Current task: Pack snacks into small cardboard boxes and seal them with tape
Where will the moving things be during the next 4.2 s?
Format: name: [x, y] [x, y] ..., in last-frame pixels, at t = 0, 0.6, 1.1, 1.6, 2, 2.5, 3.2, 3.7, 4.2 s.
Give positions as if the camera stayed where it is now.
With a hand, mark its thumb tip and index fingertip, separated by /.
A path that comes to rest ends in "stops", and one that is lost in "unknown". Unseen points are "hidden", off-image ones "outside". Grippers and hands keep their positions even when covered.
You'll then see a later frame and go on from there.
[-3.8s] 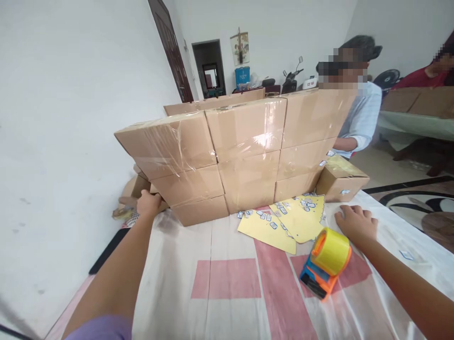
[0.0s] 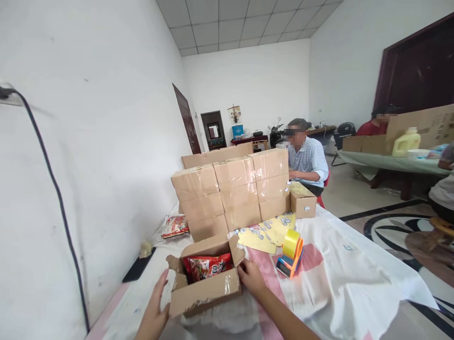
small cardboard box: [206, 276] [224, 270] [228, 271] [228, 270] [233, 267] [231, 264] [230, 258] [230, 253] [229, 252]
red snack packet: [207, 266] [222, 261] [223, 255] [223, 255] hidden hidden hidden hidden hidden
tape dispenser with yellow roll: [290, 253] [290, 253] [290, 253] [290, 253] [290, 253] [289, 254] [286, 253] [275, 235] [288, 245]
left hand: [171, 296]/[167, 273] [195, 292]/[198, 267] [202, 266]/[199, 251] [199, 268]/[191, 255] [221, 262]/[218, 251] [245, 270]/[236, 247] [242, 265]/[238, 248] [244, 255]/[235, 235] [286, 250]/[280, 247]
right hand: [236, 265]/[234, 268] [251, 252]/[241, 251] [248, 251]/[242, 239] [248, 235]/[244, 223] [245, 238]/[238, 234] [294, 234]/[298, 235] [278, 239]/[282, 246] [279, 217]/[278, 229] [296, 232]/[291, 235]

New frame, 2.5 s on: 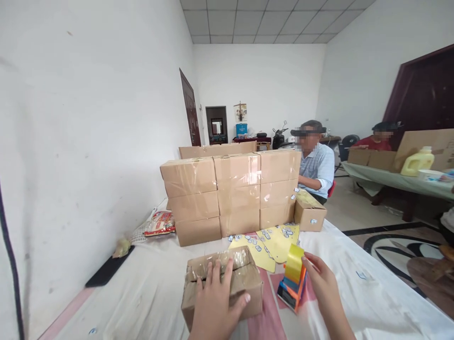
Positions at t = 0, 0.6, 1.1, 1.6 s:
small cardboard box: [223, 285] [222, 275] [222, 269] [221, 266]
tape dispenser with yellow roll: [293, 277] [290, 276] [279, 253] [291, 265]
left hand: [239, 294]/[230, 262] [236, 285]/[232, 262] [240, 274]/[230, 245] [291, 272]/[283, 266]
right hand: [304, 255]/[306, 255] [284, 259]/[287, 267] [289, 232]/[284, 246] [306, 252]/[297, 254]

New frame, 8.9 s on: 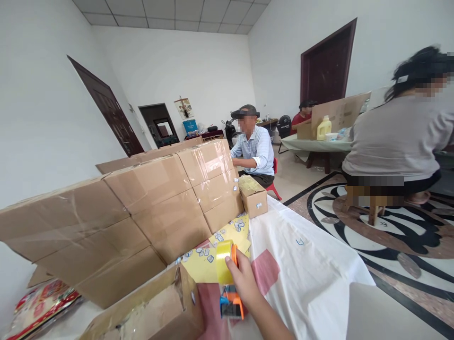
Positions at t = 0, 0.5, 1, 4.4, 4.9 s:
tape dispenser with yellow roll: [230, 279] [232, 275] [234, 269] [250, 275] [237, 282]
right hand: [226, 254]/[223, 258] [230, 251]/[229, 260] [234, 252]/[232, 257] [253, 262]/[258, 266] outside/[187, 335]

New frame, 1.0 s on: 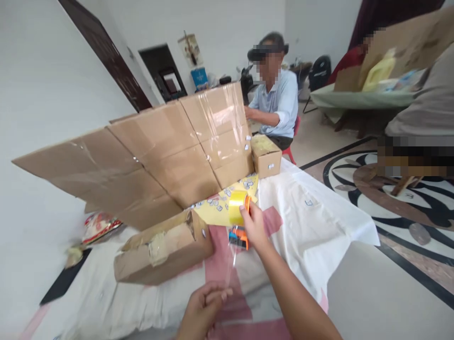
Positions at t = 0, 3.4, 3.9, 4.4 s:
tape dispenser with yellow roll: [239, 219] [254, 225] [242, 228] [242, 228]
strip of clear tape: [233, 267] hidden hidden [106, 300]
right hand: [240, 205]/[238, 209] [258, 215]/[263, 219] [189, 284]/[196, 258] [107, 310]/[120, 284]

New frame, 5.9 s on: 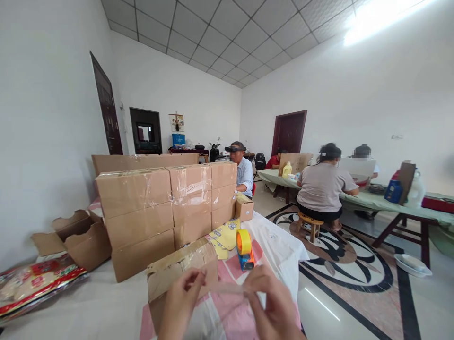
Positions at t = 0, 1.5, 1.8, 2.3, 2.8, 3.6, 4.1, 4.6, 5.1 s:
small cardboard box: [182, 277] [189, 275] [188, 274] [185, 277] [183, 275] [168, 302] [177, 298] [180, 298] [179, 302]
strip of clear tape: [226, 287] [158, 272] [163, 268] [165, 270] [180, 259] stops
small white sticker: hidden hidden hidden hidden hidden hidden hidden [202, 232] [214, 240]
left hand: [205, 269]/[204, 283] [168, 287]/[173, 286] [167, 288]/[173, 286] [169, 289]/[175, 285] [169, 284]/[171, 285] [154, 292]/[157, 287] [154, 291]/[157, 286] [154, 288]/[158, 286] [149, 289]/[158, 287]
right hand: [248, 286]/[242, 294] [170, 261]/[172, 259] [172, 253]/[174, 246] [162, 263]/[175, 256] [220, 225]/[221, 223] [216, 236]/[214, 235] [210, 246]/[211, 242] [198, 238]/[199, 235] [215, 238]/[214, 248]

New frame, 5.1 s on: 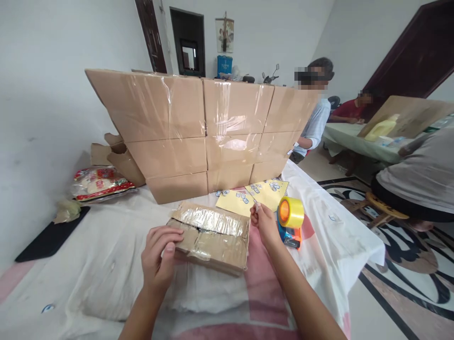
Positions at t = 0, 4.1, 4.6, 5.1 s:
small cardboard box: [210, 238] hidden hidden [223, 229]
small white sticker: [255, 202] hidden [230, 271] [231, 264]
right hand: [256, 200]/[253, 210] [244, 293]/[250, 281] [230, 280]/[238, 290] [242, 262]/[250, 271]

